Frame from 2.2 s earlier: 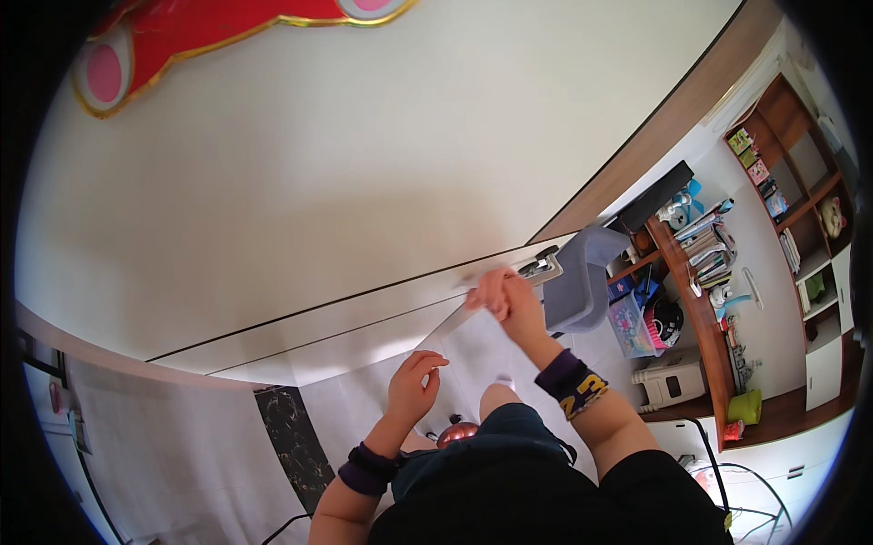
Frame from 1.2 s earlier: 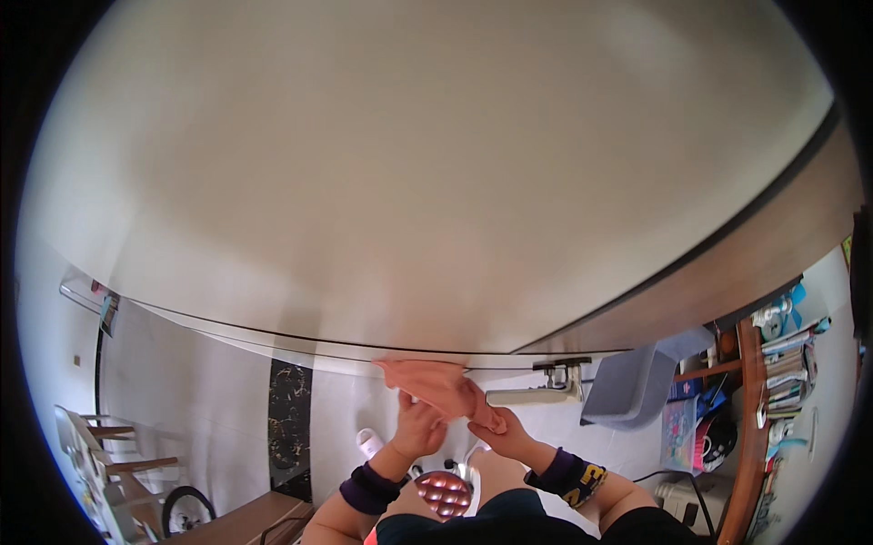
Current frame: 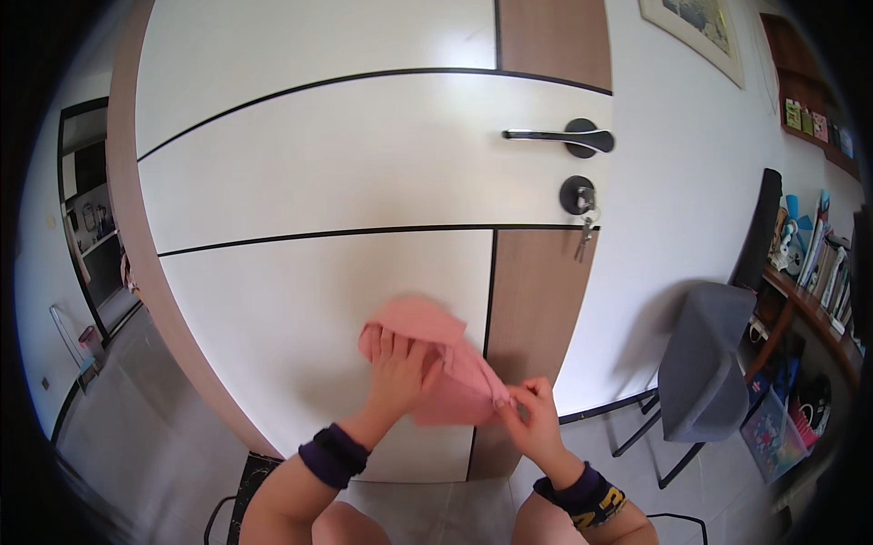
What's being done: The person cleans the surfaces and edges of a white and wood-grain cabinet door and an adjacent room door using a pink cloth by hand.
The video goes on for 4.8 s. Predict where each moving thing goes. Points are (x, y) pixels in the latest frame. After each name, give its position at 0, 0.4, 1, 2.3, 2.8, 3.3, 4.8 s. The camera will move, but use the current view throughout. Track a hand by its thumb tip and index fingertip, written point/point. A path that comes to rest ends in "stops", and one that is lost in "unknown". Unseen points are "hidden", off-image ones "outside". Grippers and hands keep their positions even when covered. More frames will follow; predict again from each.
pink cloth: (436, 365) (469, 235) (471, 269) (474, 236) (481, 206) (503, 231) (440, 275)
left hand: (438, 362)/(427, 329) (508, 209)/(495, 167) (488, 269)/(497, 229) (493, 223)/(498, 184) (506, 186)/(507, 141) (533, 223)/(550, 179) (453, 276)/(457, 231)
right hand: (503, 398)/(503, 390) (496, 324)/(518, 288) (487, 360)/(499, 318) (487, 352)/(503, 306) (490, 357)/(498, 316) (509, 336)/(518, 309) (455, 332)/(444, 303)

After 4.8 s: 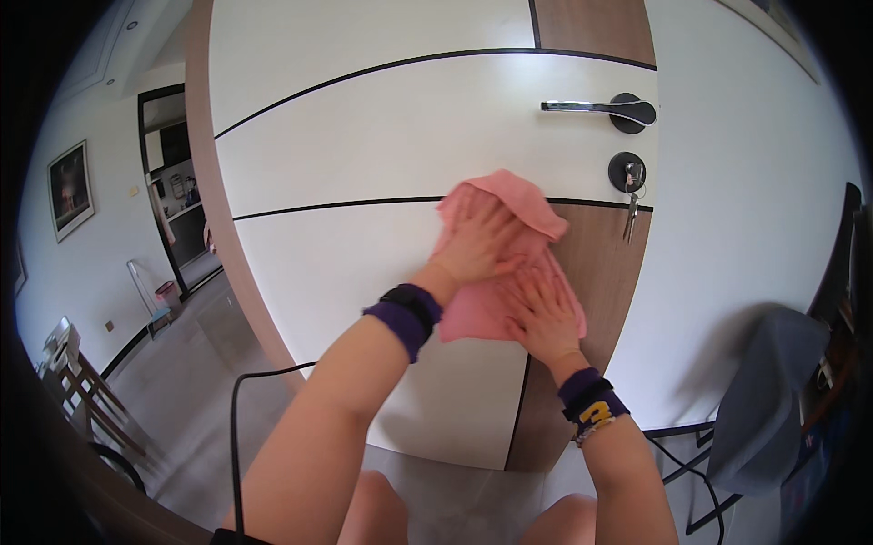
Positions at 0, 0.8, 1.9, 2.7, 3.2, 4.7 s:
pink cloth: (502, 259) (383, 259) (341, 334) (511, 336) (483, 329) (384, 362)
left hand: (515, 261)/(521, 214) (394, 271)/(397, 235) (353, 334)/(341, 310) (523, 356)/(545, 335) (488, 344)/(510, 329) (401, 369)/(397, 349)
right hand: (512, 320)/(503, 288) (395, 327)/(383, 299) (376, 381)/(365, 368) (485, 403)/(476, 379) (462, 398)/(452, 370) (427, 415)/(412, 401)

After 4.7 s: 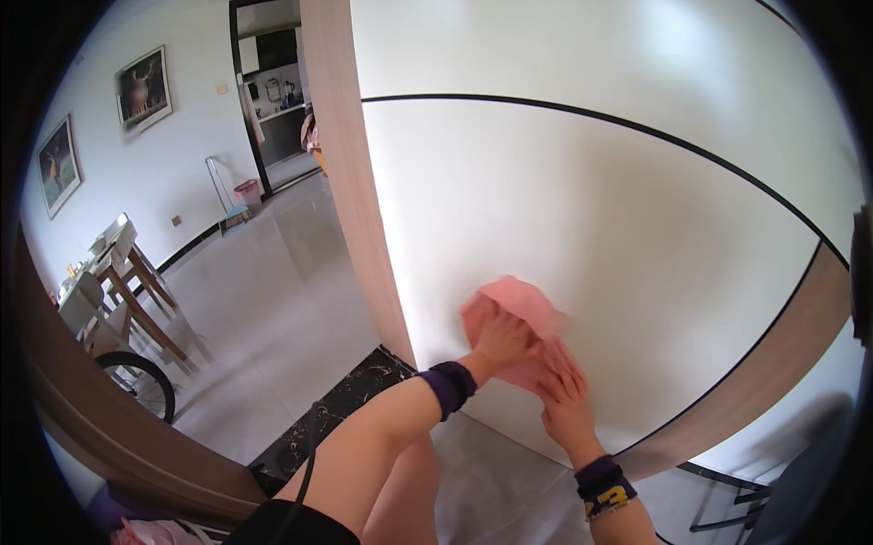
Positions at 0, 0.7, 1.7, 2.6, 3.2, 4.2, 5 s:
pink cloth: (518, 327) (659, 385) (474, 328) (485, 377) (593, 399) (576, 406) (507, 380)
left hand: (535, 341)/(536, 314) (662, 409)/(687, 401) (473, 331)/(470, 298) (489, 378)/(480, 377) (609, 424)/(609, 404) (598, 430)/(603, 416) (525, 394)/(517, 371)
right hand: (551, 405)/(540, 385) (609, 442)/(611, 415) (511, 388)/(500, 371) (499, 402)/(494, 393) (606, 462)/(612, 432) (573, 459)/(588, 433) (527, 415)/(534, 392)

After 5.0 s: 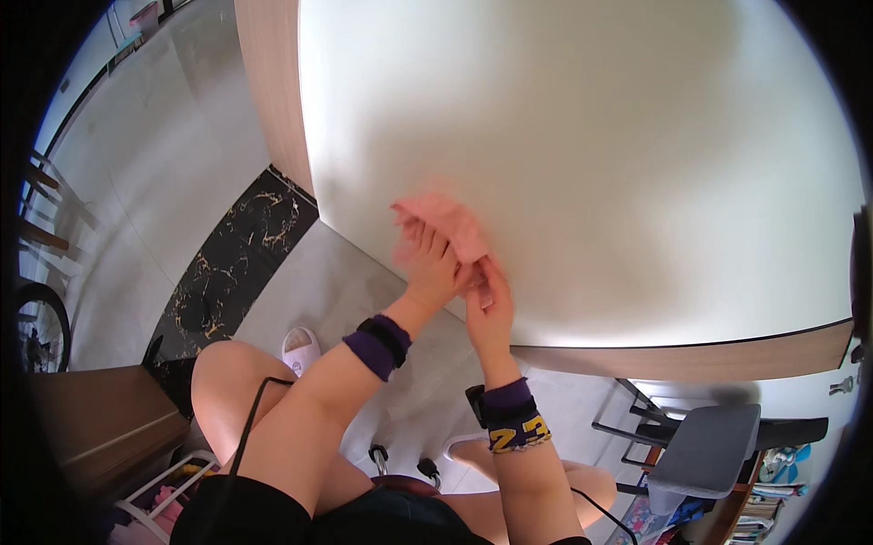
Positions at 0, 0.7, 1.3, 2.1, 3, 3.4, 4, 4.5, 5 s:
pink cloth: (447, 234) (447, 237) (448, 238) (480, 258) (333, 212) (371, 254) (467, 314) (543, 357) (530, 415)
left hand: (471, 258)/(465, 225) (467, 230)/(448, 211) (468, 232)/(451, 215) (520, 280)/(528, 257) (306, 196)/(319, 196) (353, 249)/(366, 252) (439, 299)/(455, 305) (531, 332)/(559, 357) (538, 392)/(527, 393)
right hand: (470, 288)/(483, 257) (471, 283)/(484, 256) (470, 285)/(484, 256) (476, 300)/(504, 274) (376, 263)/(355, 230) (410, 299)/(391, 267) (488, 350)/(483, 318) (539, 385)/(556, 362) (551, 413)/(554, 405)

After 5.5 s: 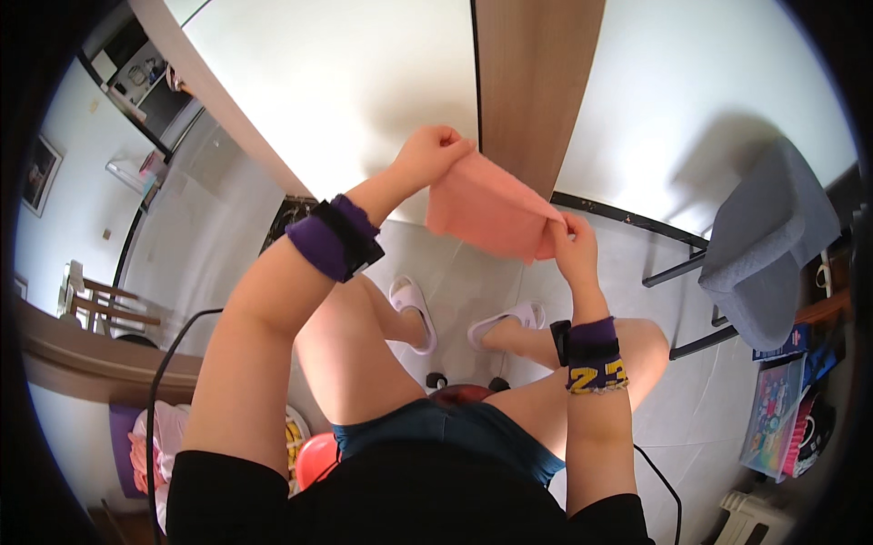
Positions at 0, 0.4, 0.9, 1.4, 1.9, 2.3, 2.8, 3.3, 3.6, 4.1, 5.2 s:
pink cloth: (491, 208) (505, 125) outside (504, 134) (539, 62) (536, 71) (510, 208) (513, 238) (518, 223) (538, 103) outside
left hand: (472, 146)/(459, 159) (442, 60)/(447, 69) outside (489, 151)/(490, 124) (516, 88)/(515, 57) (522, 96)/(515, 65) (486, 222)/(492, 215) (480, 261)/(497, 248) (486, 243)/(503, 227) (502, 137)/(515, 108) (567, 64)/(572, 8)
right hand: (554, 219)/(553, 216) (573, 125)/(563, 117) (524, 17)/outside (523, 167)/(527, 142) (553, 84)/(587, 65) (542, 85)/(580, 67) (519, 207)/(542, 195) (524, 228)/(534, 223) (521, 217)/(536, 215) (533, 104)/(572, 89) outside

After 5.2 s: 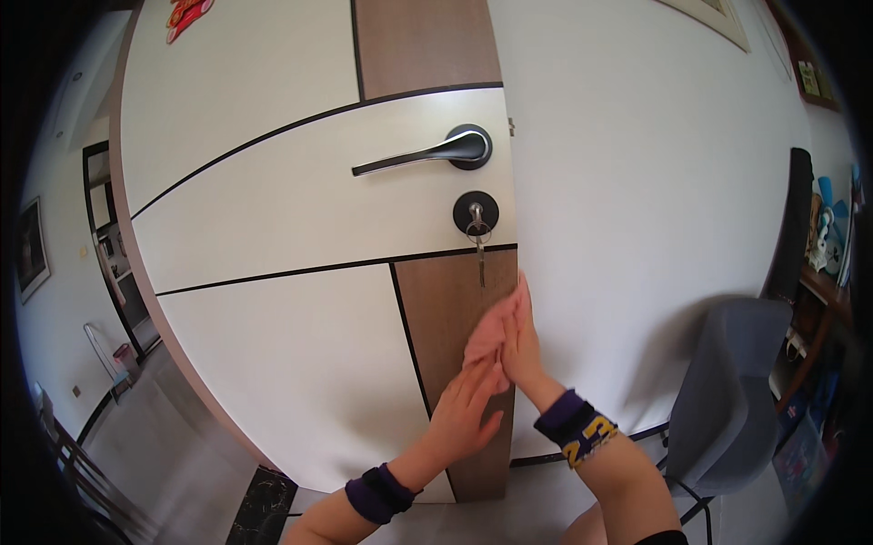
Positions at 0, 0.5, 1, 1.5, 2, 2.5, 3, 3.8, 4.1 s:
pink cloth: (491, 334) (448, 299) (416, 250) (520, 322) (490, 353) (484, 421) (479, 427) (469, 424) (467, 456)
left hand: (501, 413)/(499, 366) (457, 416)/(437, 370) (456, 430)/(445, 387) (457, 429)/(459, 382) (495, 431)/(498, 391) (492, 468)/(482, 433) (490, 487)/(469, 456) (479, 442)/(456, 423) (459, 466)/(429, 462)
right hand: (512, 307)/(523, 272) (425, 315)/(423, 273) (392, 259)/(389, 213) (512, 317)/(518, 282) (501, 333)/(515, 299) (499, 409)/(502, 392) (494, 407)/(499, 387) (465, 422)/(479, 404) (465, 459)/(480, 439)

